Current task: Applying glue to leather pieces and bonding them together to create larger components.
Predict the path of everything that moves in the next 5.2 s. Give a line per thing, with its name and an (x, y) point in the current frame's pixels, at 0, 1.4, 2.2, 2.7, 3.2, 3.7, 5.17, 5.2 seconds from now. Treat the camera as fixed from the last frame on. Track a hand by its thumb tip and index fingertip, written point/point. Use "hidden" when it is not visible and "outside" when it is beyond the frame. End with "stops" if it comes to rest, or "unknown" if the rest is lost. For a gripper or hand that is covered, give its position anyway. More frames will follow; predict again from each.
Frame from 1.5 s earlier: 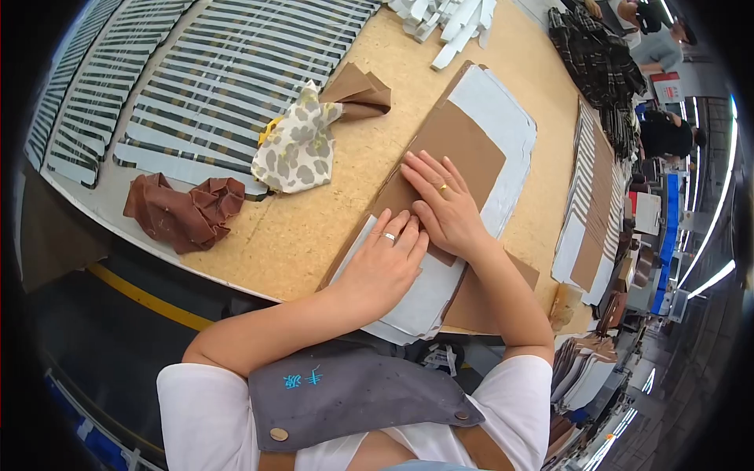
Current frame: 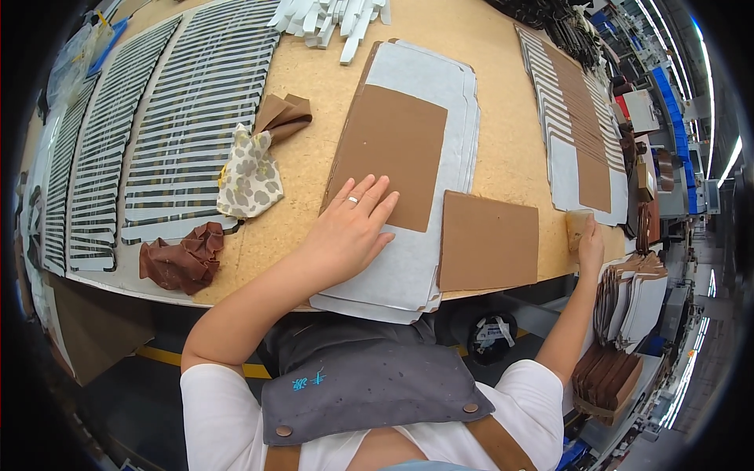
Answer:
glue squeeze bottle: (578, 230) (487, 108) (409, 61) (371, 40) (399, 35) (363, 35) (373, 56) (374, 58)
left hand: (386, 235)/(393, 195) (353, 197)/(363, 177) (364, 207)/(370, 184) (363, 212)/(370, 190) stops
right hand: (588, 219)/(592, 219) (546, 113)/(508, 100) (490, 65)/(465, 65) (443, 41)/(450, 46) (489, 40)/(460, 45) (432, 40)/(444, 38) (433, 59)/(439, 57) (433, 61)/(439, 59)

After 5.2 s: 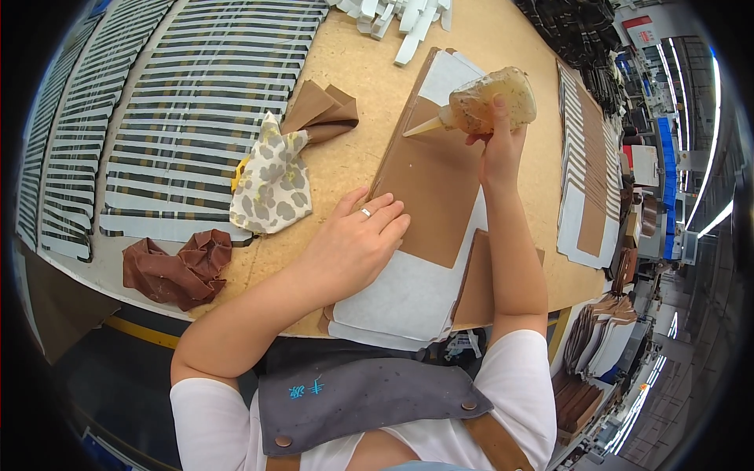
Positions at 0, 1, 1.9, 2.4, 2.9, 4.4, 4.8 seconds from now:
glue squeeze bottle: (489, 102) (479, 133) (452, 189) (488, 149) (458, 191) (559, 285) (566, 294)
stack of brown leather rectangles: (477, 283) (477, 283) (477, 283) (477, 283) (477, 283) (477, 283) (524, 297)
left hand: (388, 240)/(400, 220) (359, 186)/(367, 165) (352, 165)/(359, 150) unknown
right hand: (500, 95)/(498, 89) (492, 126)/(486, 119) (467, 185)/(461, 162) (496, 144)/(490, 134) (473, 189)/(463, 169) (555, 282)/(578, 274) (462, 301)/(472, 289)

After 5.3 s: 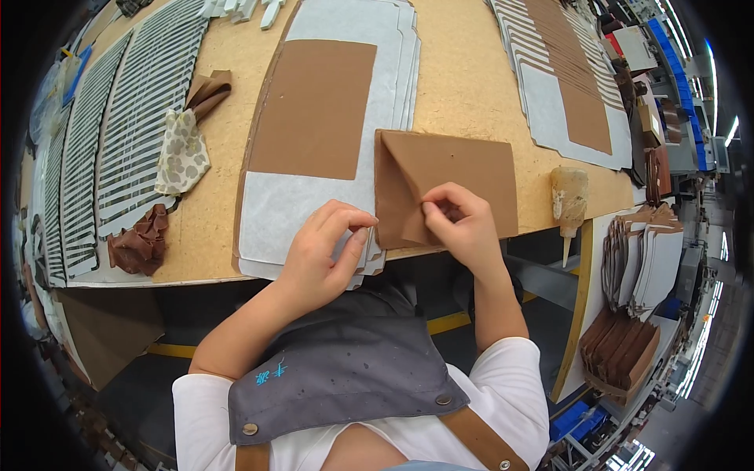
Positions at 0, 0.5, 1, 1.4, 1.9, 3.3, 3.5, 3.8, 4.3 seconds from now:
stack of brown leather rectangles: (448, 186) (443, 187) (441, 190) (442, 191) (443, 192) (442, 186) (442, 186) (445, 191) (467, 188)
left hand: (358, 234)/(370, 224) (440, 266)/(459, 238) (437, 267)/(457, 237) (435, 268)/(455, 237) (430, 283)/(451, 253) (403, 299)/(420, 283) (394, 289)/(415, 272) (390, 269)/(406, 243) (367, 269)/(381, 248)
right hand: (428, 207)/(428, 203) (491, 220)/(484, 222) (492, 223)/(486, 228) (498, 224)/(487, 226) (512, 224)/(497, 220) (420, 236)/(418, 202) (468, 201)/(480, 172) (495, 185)/(520, 170) (509, 186)/(518, 169)

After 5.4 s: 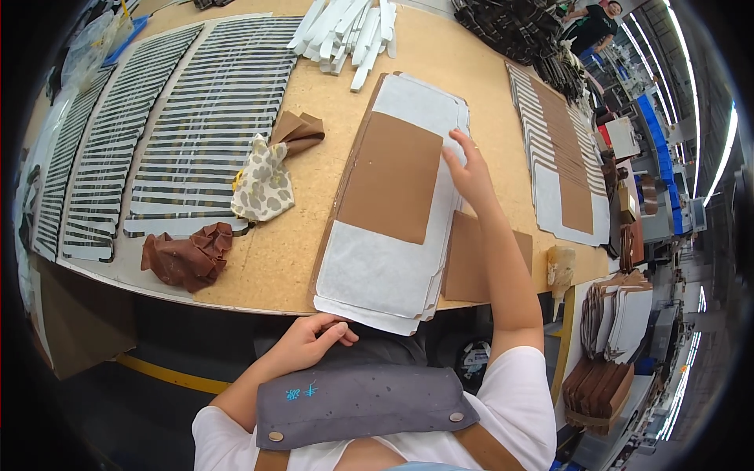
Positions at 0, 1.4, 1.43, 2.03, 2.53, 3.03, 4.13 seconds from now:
white-backed panel with brown patch: (390, 192) (396, 189) (398, 189) (428, 174) (461, 223) (463, 223) (574, 226)
left hand: (343, 328)/(351, 328) (349, 323)/(354, 313) (350, 323)/(355, 313) (356, 327)/(368, 323) (347, 268)/(354, 248) (360, 247)/(364, 226) (534, 229)/(543, 215)
right hand: (442, 152)/(449, 133) (442, 120)/(447, 116) (444, 120)/(449, 115) (510, 116)/(502, 108) (531, 243)/(528, 237) (531, 223)/(527, 222) (600, 246)/(601, 242)

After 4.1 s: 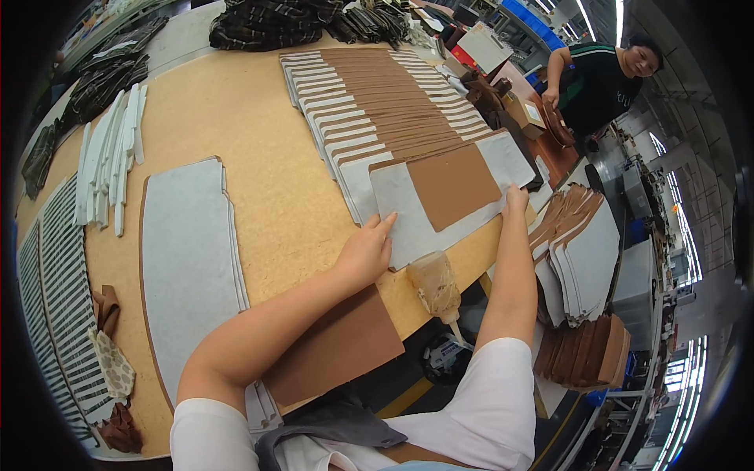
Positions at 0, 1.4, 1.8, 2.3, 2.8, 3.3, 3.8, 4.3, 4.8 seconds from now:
glue squeeze bottle: (435, 286) (435, 286) (435, 286) (435, 286) (435, 286) (435, 286) (459, 265) (444, 260) (209, 142)
white-backed panel with brown edge: (192, 268) (192, 268) (192, 268) (201, 316) (208, 306) (217, 305) (209, 311) (217, 295) (217, 295)
left hand: (384, 240)/(391, 214) (274, 312)/(279, 293) (168, 360)/(155, 337) (174, 369)/(163, 354) (220, 388)/(218, 369) (232, 396)/(227, 373) (180, 393)/(173, 373) (165, 388)/(165, 374) (180, 383)/(172, 362)
right hand: (510, 182)/(510, 176) (456, 217)/(452, 207) (416, 250)/(417, 235) (401, 290)/(404, 274) (359, 326)/(357, 311) (305, 356)/(291, 329) (468, 253)/(487, 236) (426, 254)/(444, 242) (210, 122)/(220, 125)

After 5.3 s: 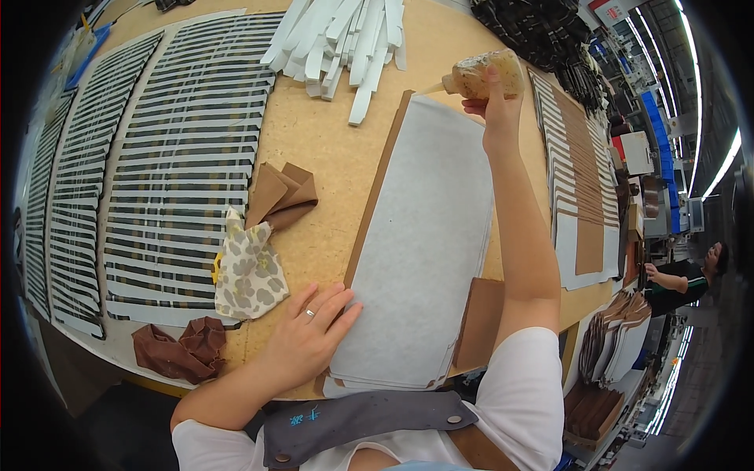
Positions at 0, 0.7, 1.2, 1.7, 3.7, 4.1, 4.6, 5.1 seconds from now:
glue squeeze bottle: (484, 77) (471, 70) (467, 75) (473, 71) (472, 93) (472, 115) (465, 119) (456, 129)
left hand: (329, 333)/(351, 307) (329, 336)/(350, 308) (329, 336)/(349, 309) (329, 334)/(350, 310) (331, 335)/(350, 307) (329, 330)/(344, 303) (320, 325)/(332, 296) (309, 315)/(319, 295)
right hand: (489, 64)/(481, 70) (478, 60)/(477, 64) (476, 64)/(472, 69) (479, 61)/(476, 65) (480, 83)/(472, 88) (491, 102)/(463, 108) (475, 107)/(468, 108) (466, 115)/(463, 116)

